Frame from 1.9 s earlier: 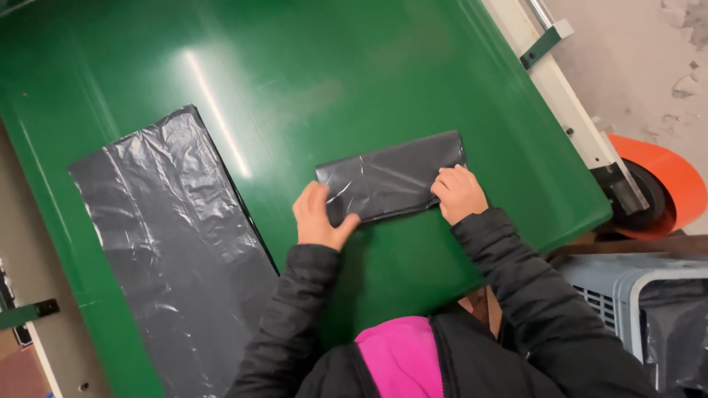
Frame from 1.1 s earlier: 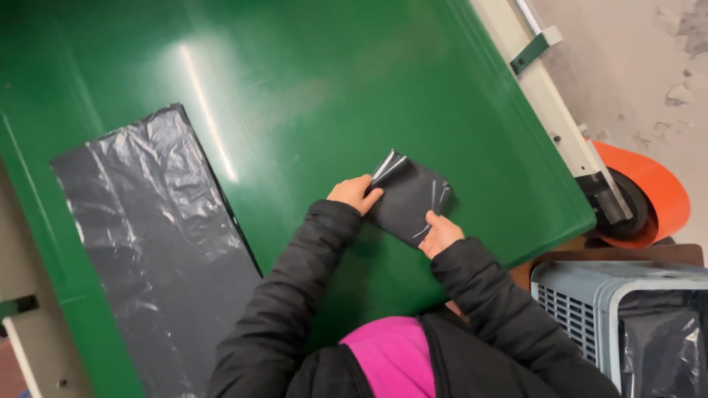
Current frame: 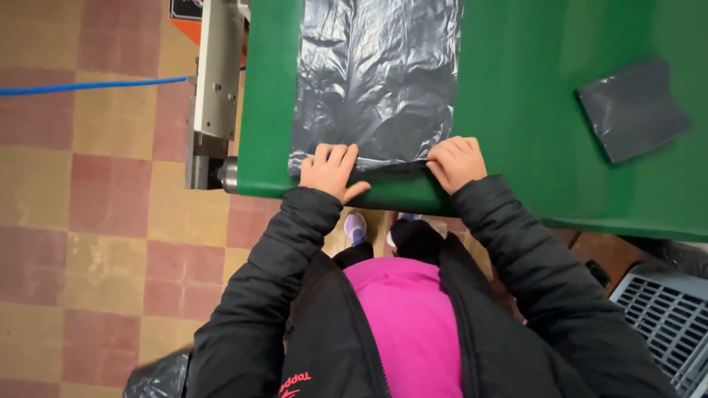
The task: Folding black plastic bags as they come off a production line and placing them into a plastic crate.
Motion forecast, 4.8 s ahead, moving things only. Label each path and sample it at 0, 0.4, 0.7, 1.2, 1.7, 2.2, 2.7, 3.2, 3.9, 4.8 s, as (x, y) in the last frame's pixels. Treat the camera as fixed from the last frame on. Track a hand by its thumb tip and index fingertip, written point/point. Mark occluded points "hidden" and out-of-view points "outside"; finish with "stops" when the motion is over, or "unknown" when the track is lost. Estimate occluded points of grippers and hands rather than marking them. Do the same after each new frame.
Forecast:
black plastic bag: (376, 83) (379, 116) (376, 131) (377, 151) (374, 135) (384, 118) (395, 146) (400, 168) (530, 136) outside
left hand: (360, 187)/(350, 153) (329, 167)/(330, 161) (327, 67)/(322, 65) (330, 79)/(319, 75) (292, 85)/(338, 95) (339, 146)/(320, 110) (368, 197)/(364, 189) (383, 154)/(366, 141) (534, 117)/(515, 107) (672, 331)/(695, 316)
right hand: (429, 166)/(431, 161) (466, 159)/(463, 155) (444, 68)/(441, 69) (418, 82)/(425, 67) (428, 116)/(429, 110) (441, 140)/(439, 136) (379, 202)/(369, 178) (411, 187)/(406, 176) (568, 134)/(598, 124) outside

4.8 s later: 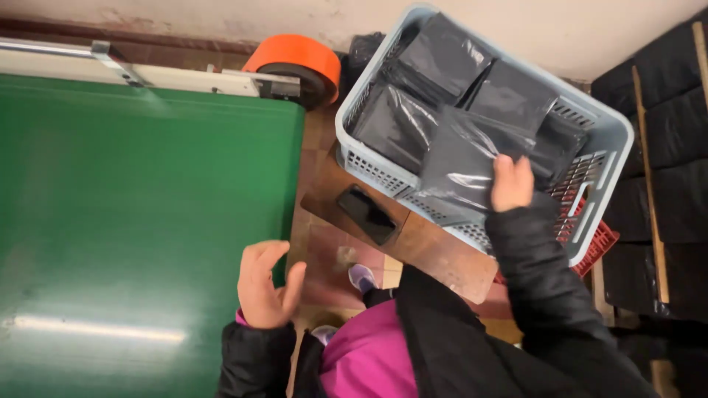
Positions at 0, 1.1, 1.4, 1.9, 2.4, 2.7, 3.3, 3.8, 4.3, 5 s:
black plastic bag: hidden (19, 80) (19, 80) (173, 64) outside outside (125, 4) outside outside (126, 2)
left hand: (300, 261)/(283, 247) (272, 306)/(260, 300) (299, 269)/(285, 252) (324, 192)/(301, 156) (297, 148)/(280, 138) (206, 140)/(205, 131) (54, 21)/(55, 27) (80, 9)/(94, 20) (73, 46)/(86, 45) (168, 47)/(120, 10)
right hand: (496, 163)/(493, 159) (328, 235)/(327, 217) (364, 134)/(373, 116) (365, 63)/(395, 46) (339, 26)/outside (346, 23)/(326, 7) outside outside outside (133, 25)/outside

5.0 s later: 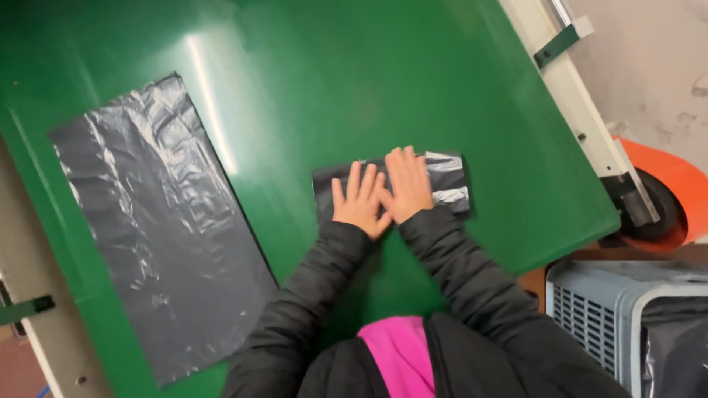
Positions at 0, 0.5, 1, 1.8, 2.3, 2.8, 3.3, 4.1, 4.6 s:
black plastic bag: (393, 186) (417, 233) (420, 241) (486, 247) stops
black plastic bag: (160, 227) (160, 227) (160, 227) (228, 197) (266, 259) (295, 256) (272, 236) (256, 246) (295, 248)
left hand: (391, 213)/(378, 172) (387, 282)/(376, 278) (394, 222)/(380, 223) (280, 328)/(259, 309) outside (184, 234)/(181, 227) (181, 237)/(211, 232) (205, 320)/(202, 314) (243, 263)/(234, 260)
right hand: (380, 191)/(392, 158) (390, 287)/(381, 261) (439, 255)/(427, 245) (285, 318)/(276, 279) (315, 392)/(307, 392) (283, 209)/(287, 197) (257, 195)/(252, 187) (227, 320)/(196, 307) (296, 267)/(295, 261)

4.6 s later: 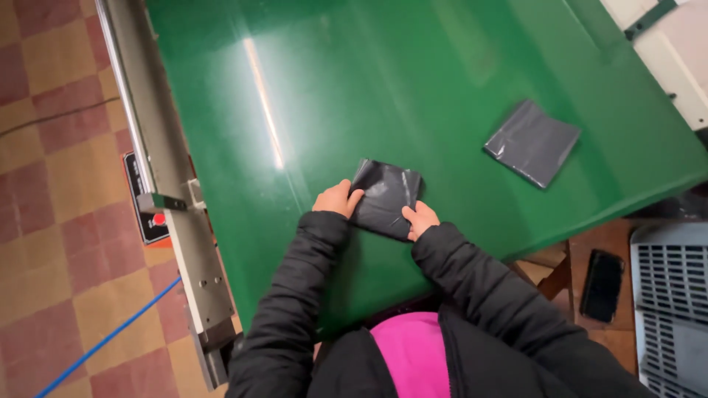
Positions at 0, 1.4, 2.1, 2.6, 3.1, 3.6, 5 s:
black plastic bag: (385, 199) (691, 294) outside outside outside outside hidden
black plastic bag: hidden hidden (606, 79) (606, 79) (627, 130) (678, 71) (597, 51)
left hand: (363, 191)/(349, 191) (679, 331)/outside (583, 325)/(590, 312) (552, 311)/(575, 280) (550, 260)/(557, 242) (569, 222)/(572, 215) (492, 81)/(488, 82)
right hand: (404, 206)/(400, 202) outside outside (614, 297)/(618, 288) (625, 227)/(650, 222) (685, 166)/(698, 145) (625, 94)/(624, 84)

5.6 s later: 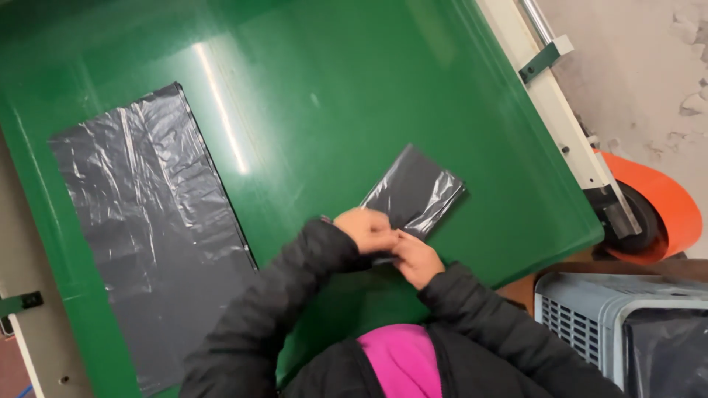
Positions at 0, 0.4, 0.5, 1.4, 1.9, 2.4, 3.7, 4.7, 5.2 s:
black plastic bag: (409, 199) (421, 217) (431, 222) (466, 234) (466, 234) (466, 234) (466, 234) hidden hidden
black plastic bag: (153, 232) (153, 232) (153, 232) (158, 261) (191, 332) (232, 227) (229, 232) (292, 160) (395, 255)
left hand: (383, 237)/(382, 239) (398, 204)/(384, 204) (407, 209)/(392, 200) (275, 298)/(267, 296) (208, 334)/(210, 319) (203, 183)/(199, 180) (224, 223)/(230, 228) (279, 154)/(259, 141) (353, 250)/(359, 237)
right hand: (396, 259)/(385, 244) (444, 232)/(436, 225) (462, 241)/(462, 232) (286, 317)/(274, 295) (342, 302)/(339, 289) (288, 164)/(286, 150) (275, 257)/(272, 253) (320, 163)/(332, 138) (397, 248)/(401, 220)

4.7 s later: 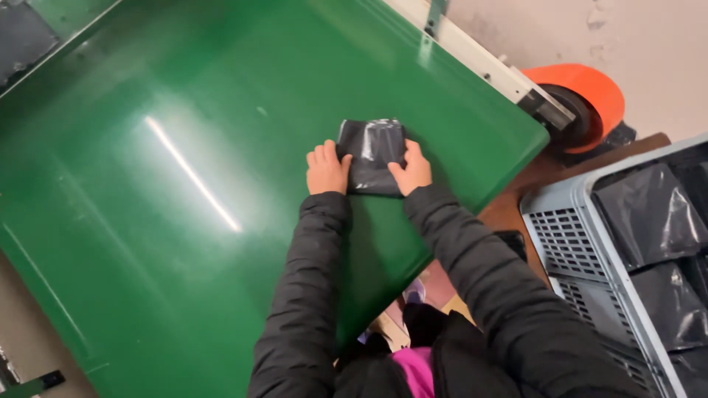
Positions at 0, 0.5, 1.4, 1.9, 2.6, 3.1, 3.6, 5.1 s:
black plastic bag: (371, 157) (470, 241) hidden hidden hidden hidden hidden hidden
black plastic bag: hidden hidden hidden outside outside (638, 118) (588, 104) (513, 85)
left hand: (351, 154)/(333, 141) (440, 245)/(449, 231) (468, 345)/(465, 329) (439, 336)/(434, 325) (542, 326)/(548, 287) (554, 287)/(566, 243) (583, 273)/(569, 234) (414, 93)/(448, 93)
right hand: (390, 163)/(403, 139) (484, 245)/(492, 214) outside (553, 287)/(565, 274) (662, 244)/(700, 233) (667, 223)/(704, 223) (651, 179)/(673, 175) (570, 54)/(571, 44)

